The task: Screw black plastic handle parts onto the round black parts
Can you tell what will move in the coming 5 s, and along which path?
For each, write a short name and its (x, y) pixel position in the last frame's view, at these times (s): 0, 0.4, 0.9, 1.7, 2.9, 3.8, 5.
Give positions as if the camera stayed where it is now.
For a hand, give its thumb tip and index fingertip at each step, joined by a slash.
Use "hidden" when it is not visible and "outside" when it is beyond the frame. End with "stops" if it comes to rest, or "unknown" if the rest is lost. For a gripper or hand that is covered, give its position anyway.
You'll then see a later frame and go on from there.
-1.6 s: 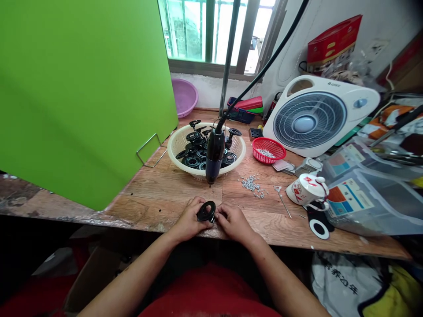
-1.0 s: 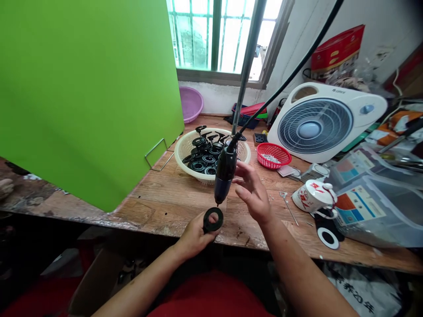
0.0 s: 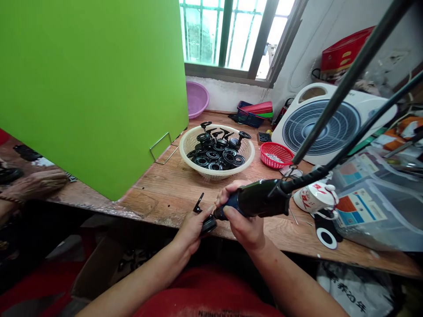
black and blue electric screwdriver: (254, 200) (248, 201) (236, 162) (236, 162) (236, 162) (236, 162) (232, 165)
round black part with ring handle: (206, 220) (208, 234) hidden hidden hidden hidden hidden
round black part with ring handle: (239, 141) (239, 141) (239, 141) (240, 138) (179, 193) (211, 214) (209, 218)
left hand: (215, 206)/(216, 208) (219, 222)/(221, 224) (151, 233)/(154, 224) (245, 142)/(241, 124) (182, 188)/(179, 177) (211, 224)/(213, 211) (215, 225)/(216, 219)
right hand: (226, 208)/(231, 190) (218, 211)/(223, 200) (262, 196)/(261, 195) (266, 197)/(264, 199) (265, 198)/(266, 200) (221, 211)/(220, 214) (238, 182)/(234, 169)

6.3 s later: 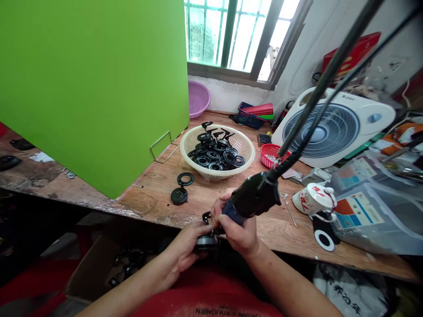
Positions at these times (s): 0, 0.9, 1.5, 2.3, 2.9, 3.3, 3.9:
black and blue electric screwdriver: (250, 199) (249, 179) (249, 179) (249, 179) (249, 179) (249, 179) (242, 178)
round black part with ring handle: (181, 189) (184, 185) (223, 224) (223, 229) (225, 232) (226, 231) (198, 223)
right hand: (217, 219)/(222, 202) (263, 199)/(261, 198) (220, 219)/(221, 222) (221, 229)/(224, 235) (222, 230)/(222, 231) (223, 230)/(223, 233) (232, 185)/(227, 165)

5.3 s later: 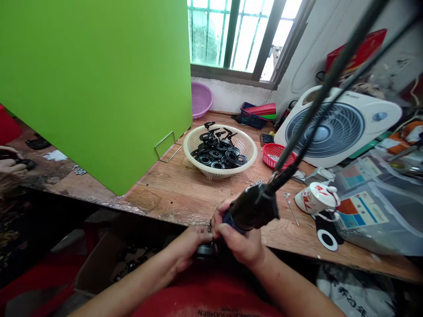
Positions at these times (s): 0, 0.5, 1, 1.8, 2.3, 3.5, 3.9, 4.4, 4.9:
black and blue electric screwdriver: (250, 210) (231, 160) stops
round black part with ring handle: hidden hidden hidden (194, 141) (192, 206) (222, 224) (222, 225) stops
right hand: (218, 227)/(222, 210) (264, 198)/(263, 199) (270, 200)/(267, 201) (272, 199)/(270, 199) (271, 200)/(270, 198) (224, 223)/(224, 216) stops

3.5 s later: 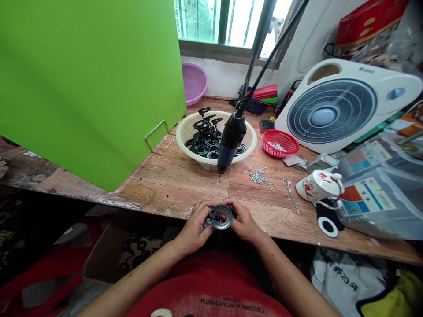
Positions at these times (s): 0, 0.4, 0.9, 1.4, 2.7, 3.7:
black and blue electric screwdriver: (231, 142) (231, 142) (231, 142) (231, 142) (231, 142) (220, 150)
round black part with ring handle: (219, 217) (219, 218) (220, 220) (220, 221) (220, 221) (204, 216)
left hand: (216, 223)/(219, 217) (215, 223)/(220, 216) (217, 224)/(220, 217) (219, 224)/(220, 218) (217, 225)/(220, 217) (211, 219)/(210, 213)
right hand: (222, 216)/(222, 209) (220, 217)/(221, 208) (222, 217)/(222, 208) (221, 219)/(222, 209) (223, 217)/(222, 210) (219, 169)/(223, 145)

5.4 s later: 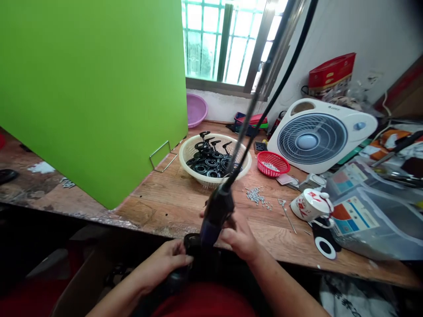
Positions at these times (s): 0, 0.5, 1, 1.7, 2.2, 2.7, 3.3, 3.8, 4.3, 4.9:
black and blue electric screwdriver: (215, 216) (224, 168) (224, 168) (224, 168) (224, 168) (224, 168) (224, 168) (224, 168) (238, 176) (242, 199)
round black part with ring handle: (204, 141) (204, 141) (200, 158) (193, 193) (200, 228) (208, 230) (210, 237) (209, 235) (209, 232) (198, 234)
left hand: (190, 259)/(184, 259) (174, 182)/(170, 178) unknown
right hand: (221, 228)/(215, 202) (267, 208)/(267, 209) (267, 207)/(267, 210) (269, 208)/(270, 211) (214, 228)/(215, 230) (215, 232)/(213, 235) (216, 236)/(214, 237) (215, 231)/(213, 235) (238, 201)/(235, 189) (207, 222)/(218, 192)

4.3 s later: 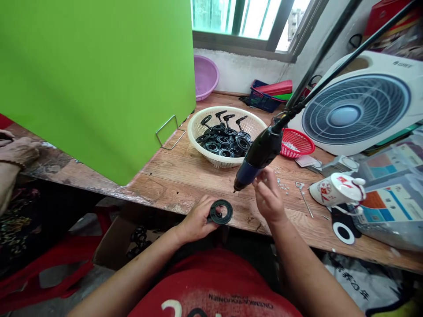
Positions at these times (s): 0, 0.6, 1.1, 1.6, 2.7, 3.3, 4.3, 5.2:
black and blue electric screwdriver: (259, 157) (272, 187) (283, 207) (258, 197) (253, 157) stops
round black part with ring handle: (220, 212) (209, 215) (213, 220) (213, 239) hidden hidden hidden hidden
round black part with ring handle: (208, 125) (208, 125) (208, 125) (208, 125) (204, 123) (209, 163) (210, 207) (209, 208)
left hand: (222, 220)/(224, 214) (217, 200)/(219, 202) (222, 204)/(224, 205) (226, 227)/(226, 229) (215, 120)/(210, 116) (210, 141)/(205, 141) (212, 217)/(211, 204) (218, 223)/(216, 206)
right hand: (257, 185)/(253, 171) (224, 210)/(238, 176) (225, 220)/(242, 194) (242, 228)/(230, 193) (283, 188)/(285, 192) (287, 189)/(288, 192) (221, 207)/(221, 210) (221, 211)/(220, 212)

